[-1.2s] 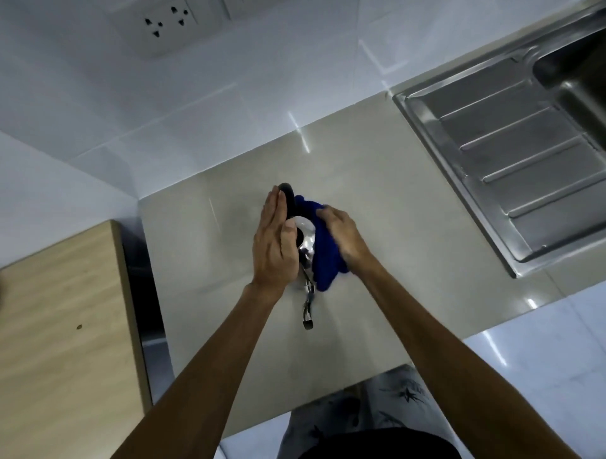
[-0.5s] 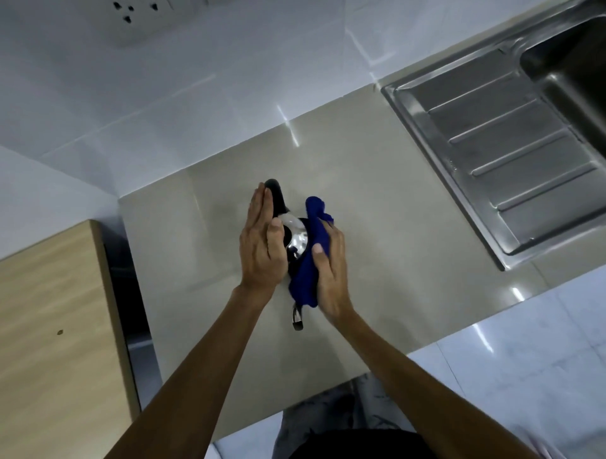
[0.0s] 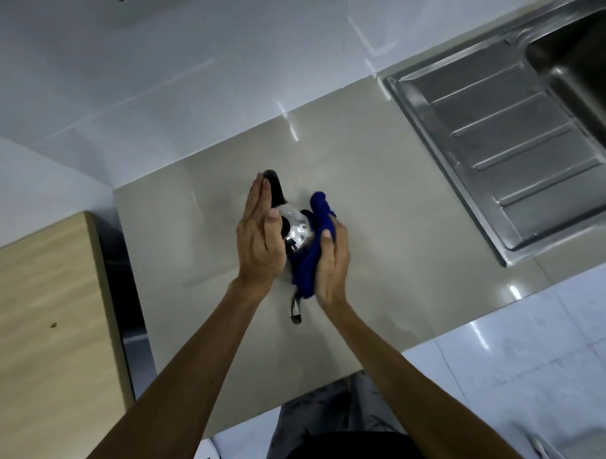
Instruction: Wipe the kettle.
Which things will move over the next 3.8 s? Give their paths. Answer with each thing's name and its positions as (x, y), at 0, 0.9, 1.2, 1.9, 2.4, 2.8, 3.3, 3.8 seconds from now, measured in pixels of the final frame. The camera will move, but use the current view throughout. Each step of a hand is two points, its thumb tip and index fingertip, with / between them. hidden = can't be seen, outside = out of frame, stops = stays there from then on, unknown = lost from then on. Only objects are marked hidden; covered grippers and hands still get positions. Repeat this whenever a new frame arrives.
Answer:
stainless steel gooseneck kettle: (293, 237) (295, 244) (293, 246) (291, 250) (299, 268) (297, 277) (228, 237) (209, 225)
blue cloth: (312, 246) (339, 253) (460, 238) (477, 260) stops
left hand: (269, 206)/(265, 182) (266, 205)/(264, 181) (273, 203)/(277, 187) (290, 206)/(271, 210) (275, 272)/(265, 249) (267, 308)/(265, 278) (189, 258)/(186, 234) (170, 247)/(167, 230)
right hand: (323, 228)/(319, 215) (322, 205)/(319, 211) (432, 202)/(434, 192) (314, 308)/(317, 271) (343, 250)/(346, 248) (327, 233)/(331, 237) (262, 199)/(269, 204) (242, 187)/(250, 191)

